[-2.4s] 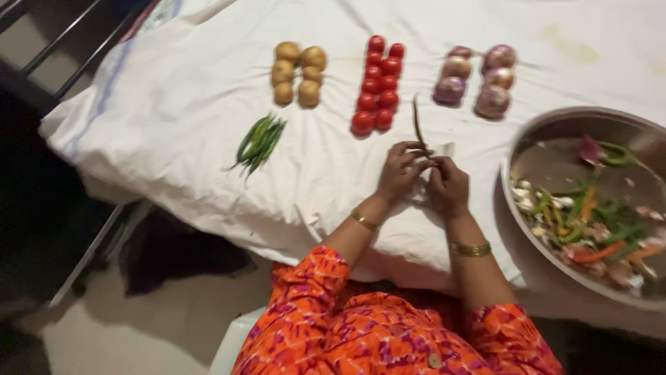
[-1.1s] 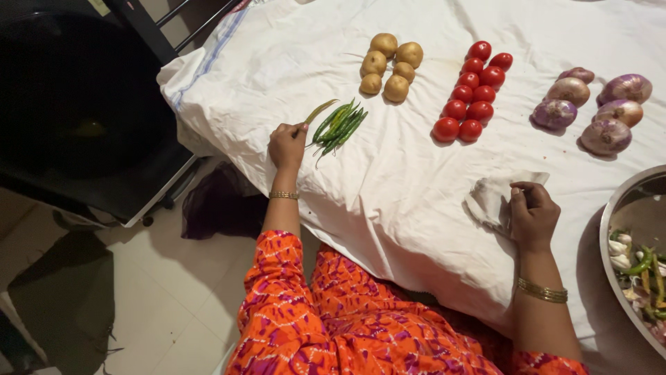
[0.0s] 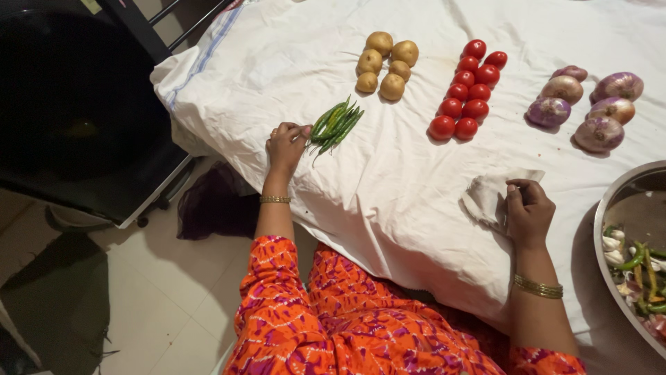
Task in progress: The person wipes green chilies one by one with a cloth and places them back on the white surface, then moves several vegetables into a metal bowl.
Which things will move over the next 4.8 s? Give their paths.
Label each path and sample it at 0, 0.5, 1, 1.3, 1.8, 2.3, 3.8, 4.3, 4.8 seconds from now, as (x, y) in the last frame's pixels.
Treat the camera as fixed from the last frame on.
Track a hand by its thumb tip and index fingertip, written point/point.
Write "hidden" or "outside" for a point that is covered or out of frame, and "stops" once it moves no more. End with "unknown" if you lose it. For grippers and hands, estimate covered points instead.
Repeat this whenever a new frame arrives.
small white cloth: (493, 197) (493, 199) (505, 200) (509, 193) (510, 198) (507, 197) (497, 193) (495, 183) (500, 175)
left hand: (311, 130)/(308, 130) (313, 135)/(313, 132) (397, 152)/(396, 140) (510, 189)/(498, 167) (495, 189)/(497, 170) (489, 195)/(492, 156) (469, 171)/(478, 170) (476, 167)/(482, 164) (474, 159)/(488, 162)
right hand: (511, 186)/(509, 185) (519, 187)/(517, 185) (538, 193)/(563, 185) (530, 192)/(551, 196) (538, 194)/(534, 196) (530, 205)/(562, 183) (647, 227)/(655, 223) outside (644, 180)/(660, 176)

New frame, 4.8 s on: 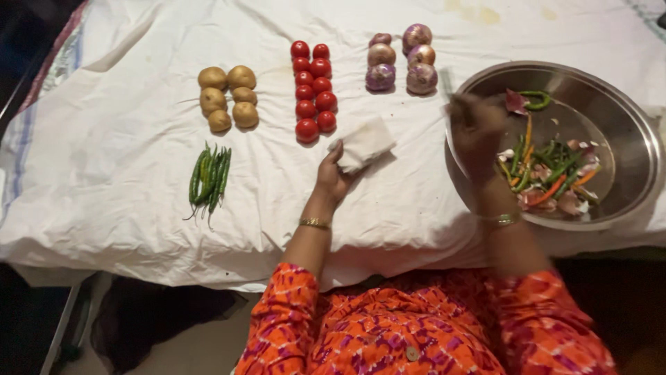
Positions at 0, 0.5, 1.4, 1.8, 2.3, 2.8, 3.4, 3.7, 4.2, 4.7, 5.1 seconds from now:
small white cloth: (364, 145) (363, 140) (364, 128) (376, 131) (367, 127) (376, 134) (369, 139) (365, 136) (359, 133) stops
green chili: (450, 89) (369, 124) (364, 137) (367, 134) (354, 130) (365, 120) (350, 126) (346, 128) (351, 138) (360, 149) (362, 160)
left hand: (337, 142)/(350, 139) (342, 132)/(360, 129) (348, 134)/(342, 121) (363, 138)/(362, 123) (350, 132)/(342, 116) (374, 143)/(362, 117) (360, 137)/(344, 114) (352, 135)/(335, 115) (343, 132)/(330, 117) (344, 135)/(330, 117) (342, 131)/(336, 116)
right hand: (449, 107)/(456, 100) (375, 136)/(378, 130) (374, 146)/(378, 142) (374, 146)/(376, 144) (374, 148)/(376, 147) (378, 148)/(376, 146) (372, 154)/(369, 148) (370, 156)/(376, 156) (368, 159)/(375, 161) (376, 164)/(380, 167) (379, 168)/(380, 170)

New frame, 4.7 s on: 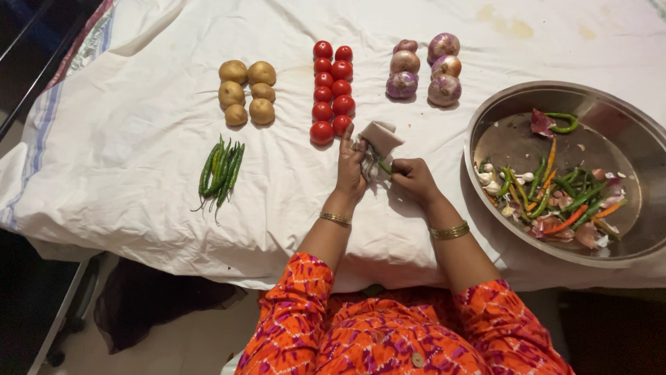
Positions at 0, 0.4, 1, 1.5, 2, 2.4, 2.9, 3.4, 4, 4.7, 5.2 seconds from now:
small white cloth: (379, 143) (380, 143) (383, 160) (395, 191) (395, 192) (395, 192) (394, 192) (394, 192) (394, 192) (373, 151) (376, 158)
green chili: (379, 159) (381, 170) (370, 140) (399, 160) (406, 156) (409, 155) (412, 154) (414, 152) (418, 150) (435, 114) (385, 134)
left hand: (364, 144)/(352, 124) (363, 140)/(359, 123) (372, 142)/(382, 135) (402, 166)/(404, 167) (402, 163)/(400, 172) (402, 163)/(399, 173) (401, 163)/(399, 173) (402, 163)/(399, 174) (399, 163)/(397, 173) (353, 139)/(366, 140) (342, 139)/(362, 137)
right hand: (394, 176)/(398, 180) (396, 180)/(397, 183) (389, 174)/(396, 178) (401, 156)/(400, 157) (415, 146)/(412, 151) (424, 141)/(421, 147) (429, 139)/(425, 146) (438, 138)/(433, 143) (451, 136)/(444, 140) (452, 137)/(450, 138) (402, 160)/(408, 157)

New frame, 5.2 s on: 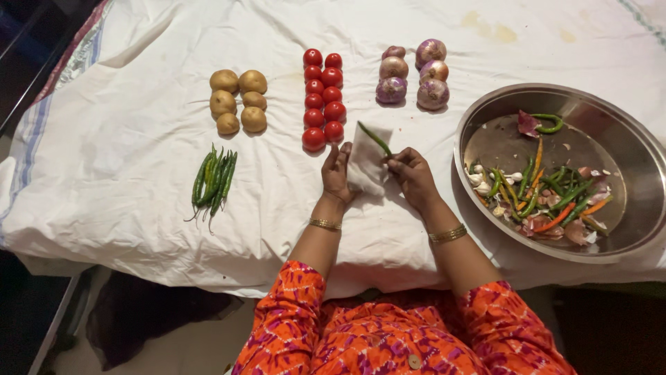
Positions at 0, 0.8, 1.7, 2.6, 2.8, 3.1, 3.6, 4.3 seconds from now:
small white cloth: (368, 161) (380, 175) (368, 162) (351, 155) (347, 153) (345, 154) (340, 151) (368, 163)
green chili: (376, 139) (372, 148) (366, 154) (365, 160) (364, 159) (367, 160) (397, 136) (401, 127)
left hand: (334, 144)/(353, 141) (377, 162)/(381, 154) (359, 154)/(365, 144) (347, 152)/(353, 138) (344, 148)/(351, 138) (339, 146)/(347, 137) (335, 143)/(338, 129) (357, 158)/(385, 149)
right hand: (394, 163)/(399, 160) (382, 166)/(380, 156) (379, 168)/(377, 169) (378, 170)/(380, 170) (378, 170)/(381, 170) (382, 168)/(386, 168) (413, 152)/(418, 149) (419, 149)/(422, 147)

